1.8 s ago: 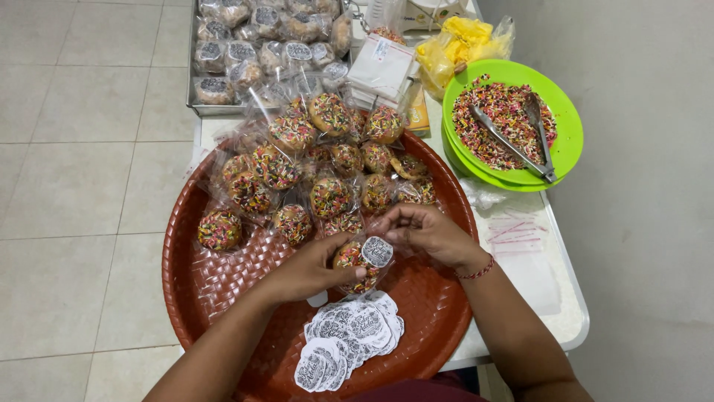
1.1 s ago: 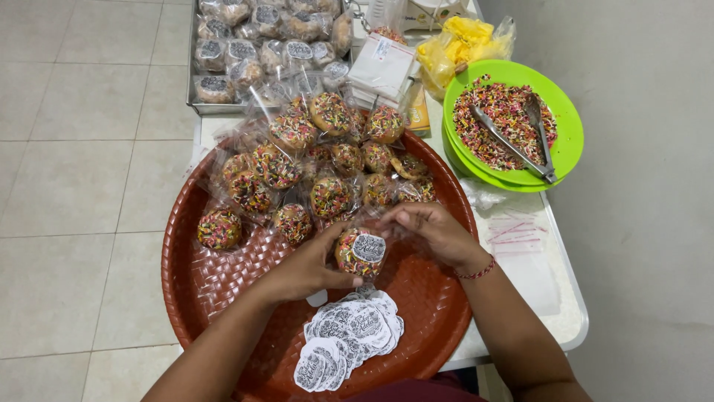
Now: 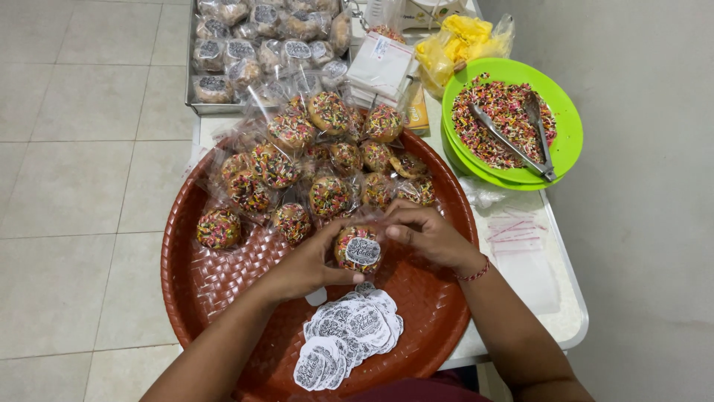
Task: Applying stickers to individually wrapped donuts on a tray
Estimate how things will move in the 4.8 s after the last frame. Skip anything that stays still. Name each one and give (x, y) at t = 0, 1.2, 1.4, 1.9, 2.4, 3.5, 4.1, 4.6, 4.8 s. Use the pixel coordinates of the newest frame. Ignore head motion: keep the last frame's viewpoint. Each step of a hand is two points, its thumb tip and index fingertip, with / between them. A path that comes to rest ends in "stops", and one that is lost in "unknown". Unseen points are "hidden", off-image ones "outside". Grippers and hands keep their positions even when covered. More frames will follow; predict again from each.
wrapped sprinkle donut: (357, 249) (210, 270) (208, 277) (207, 283) stops
wrapped sprinkle donut: (219, 228) (219, 228) (219, 228) (219, 228) (224, 229) (321, 200) (348, 229) stops
black-and-white logo sticker: (363, 251) (218, 270) (212, 275) (207, 283) stops
black-and-white logo sticker: (316, 295) (316, 295) (316, 295) (316, 295) (316, 295) (361, 223) (401, 192) (371, 181) (381, 185)
left hand: (362, 277)/(359, 224) (212, 284)/(188, 279) (209, 286)/(178, 264) (210, 264)/(156, 235) (230, 254)/(208, 221) (326, 198)/(324, 176) (359, 235)/(367, 210) (359, 240)/(365, 218) (359, 242)/(367, 221)
right hand: (387, 233)/(380, 240) (383, 226)/(380, 228) (381, 227)/(379, 228) (379, 228)/(379, 228) (374, 252)/(373, 243) (361, 221)/(359, 219) (386, 185)/(400, 186) (383, 183)/(384, 179) (383, 187)/(389, 173)

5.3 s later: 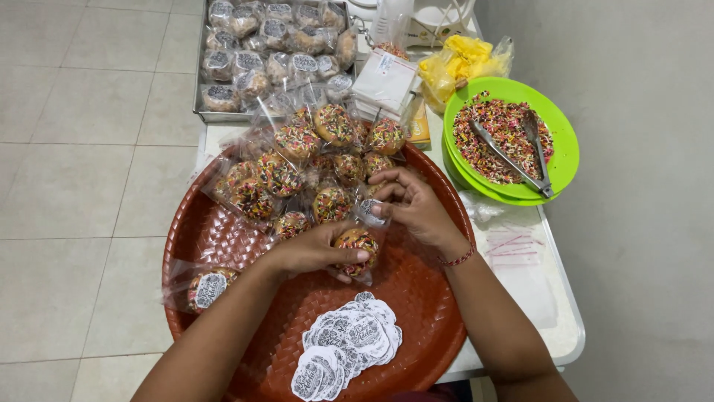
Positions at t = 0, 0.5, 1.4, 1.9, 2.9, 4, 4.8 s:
wrapped sprinkle donut: (355, 250) (356, 250) (355, 249) (356, 247) (354, 237) (352, 237) (331, 221)
black-and-white logo sticker: (373, 212) (370, 214) (372, 215) (373, 220) (362, 230) (361, 239) (333, 234)
left hand: (365, 255)/(371, 239) (367, 255)/(373, 237) (366, 257)/(372, 233) (365, 257)/(372, 232) (363, 262)/(365, 218) (360, 236)/(361, 207) (338, 221)/(346, 197)
right hand: (374, 211)/(372, 182) (372, 212)/(369, 185) (375, 211)/(369, 196) (378, 210)/(373, 200) (398, 188)/(370, 208) (391, 206)/(363, 209) (402, 184)/(381, 191)

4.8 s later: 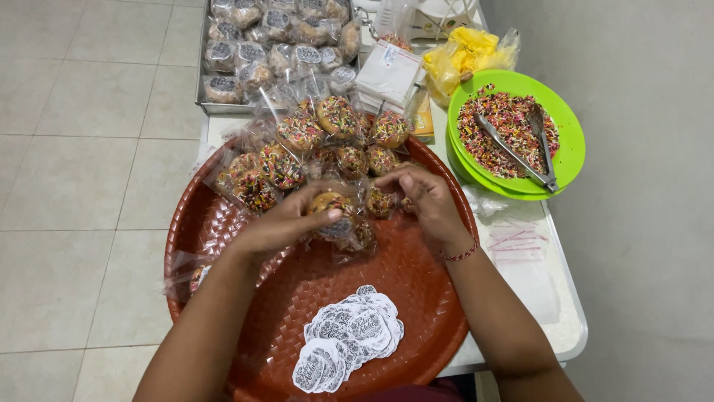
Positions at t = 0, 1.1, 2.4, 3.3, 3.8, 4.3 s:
wrapped sprinkle donut: (332, 214) (208, 228) stops
wrapped sprinkle donut: (356, 236) (356, 236) (370, 218) (309, 190) (339, 196) (341, 214)
black-and-white logo sticker: (335, 227) (216, 228) stops
left hand: (340, 214)/(348, 190) (209, 226)/(179, 222) (358, 239)/(348, 232) (318, 198)/(303, 173) (343, 203)/(336, 177) (346, 224)/(344, 190)
right hand: (405, 176)/(383, 184) (374, 200)/(369, 200) (370, 208)/(383, 197) (371, 339)/(358, 312) (363, 283)/(343, 274) (373, 222)/(369, 219)

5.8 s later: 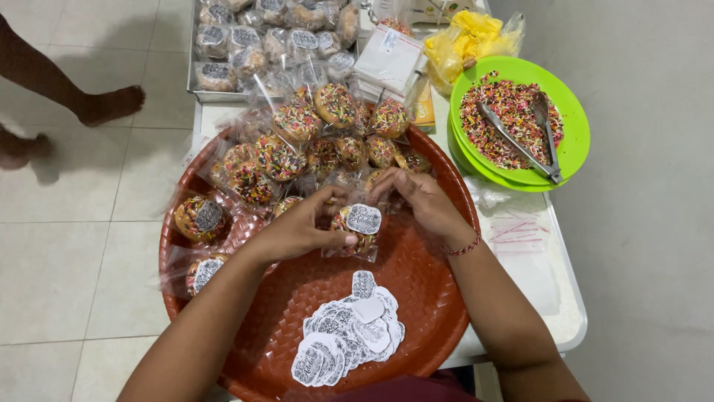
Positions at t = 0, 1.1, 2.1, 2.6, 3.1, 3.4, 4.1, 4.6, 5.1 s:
wrapped sprinkle donut: (354, 227) (301, 217) (226, 214) (220, 219) (239, 241) stops
wrapped sprinkle donut: (289, 208) (289, 208) (289, 208) (289, 208) (289, 208) (289, 208) (305, 220) (316, 202) (349, 188)
black-and-white logo sticker: (363, 219) (310, 226) (235, 217) (227, 223) hidden hidden hidden hidden hidden
left hand: (353, 238)/(351, 197) (300, 229)/(296, 200) (223, 229)/(197, 194) (209, 229)/(187, 196) (283, 232)/(274, 206) (296, 222)/(277, 210) (307, 239)/(285, 206) (323, 216)/(295, 177) (353, 205)/(332, 161)
right hand: (400, 173)/(375, 200) (411, 170)/(378, 193) (393, 181)/(370, 201) (389, 183)/(367, 203) (387, 185)/(367, 203) (384, 187)/(365, 205) (380, 194)/(364, 208) (374, 281)/(353, 274) (366, 290)/(359, 280)

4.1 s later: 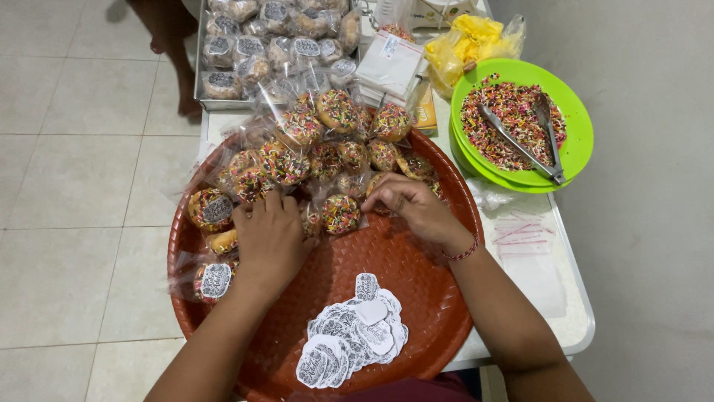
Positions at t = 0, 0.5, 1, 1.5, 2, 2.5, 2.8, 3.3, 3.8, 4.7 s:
wrapped sprinkle donut: (308, 221) (314, 202) (346, 187) (340, 197) (362, 226) (361, 227) (361, 228) (359, 224) (361, 221) (358, 214)
black-and-white logo sticker: (366, 286) (366, 286) (370, 283) (373, 221) (389, 185) (385, 191) (389, 192) (379, 203) (373, 209) (364, 210)
left hand: (311, 241)/(289, 208) (326, 217)/(298, 180) (355, 206)/(334, 163) (347, 199)/(335, 170) (372, 234)/(369, 208) (374, 243)/(363, 205) (372, 248)/(367, 214) (369, 244)/(366, 207) (371, 247)/(366, 209) (370, 229)/(368, 196)
right hand: (382, 195)/(366, 209) (377, 281)/(357, 275) (370, 290)/(363, 281) (377, 213)/(370, 206) (397, 177)/(396, 171) (394, 181)/(391, 176) (397, 182)/(397, 173) (395, 195)/(389, 199) (384, 204)/(379, 187) (409, 171)/(380, 181)

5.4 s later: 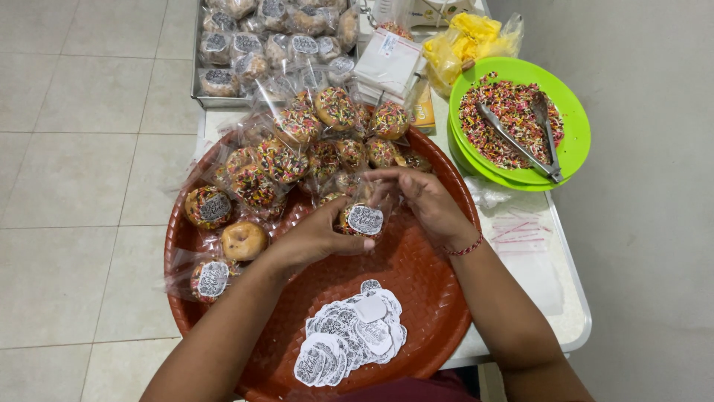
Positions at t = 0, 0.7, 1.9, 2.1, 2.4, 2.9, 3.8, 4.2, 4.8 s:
wrapped sprinkle donut: (243, 240) (243, 240) (245, 239) (230, 223) (216, 226) (202, 237) stops
wrapped sprinkle donut: (357, 220) (335, 194) (361, 196) (341, 214) (281, 251) (241, 238) stops
wrapped sprinkle donut: (331, 202) (331, 202) (331, 202) (331, 202) (331, 202) (331, 202) (331, 202) (331, 202) (350, 217)
black-and-white logo sticker: hidden hidden hidden (234, 225) (220, 229) (208, 240) stops
black-and-white logo sticker: (365, 219) (339, 199) (366, 198) (346, 220) hidden hidden (243, 244) stops
left hand: (372, 243)/(353, 198) (348, 211)/(335, 176) (240, 253)/(235, 243) (209, 223)/(199, 219) (188, 218)/(177, 216) (195, 249)/(167, 235) (226, 297)/(222, 278) (303, 256)/(298, 251) (357, 198)/(345, 206)
right hand: (406, 179)/(367, 179) (375, 215)/(366, 183) (365, 210)/(369, 164) (345, 232)/(341, 196) (297, 266)/(283, 228) (255, 249)/(242, 212) (258, 255)/(250, 225) (349, 231)/(352, 226) (392, 197)/(384, 223)

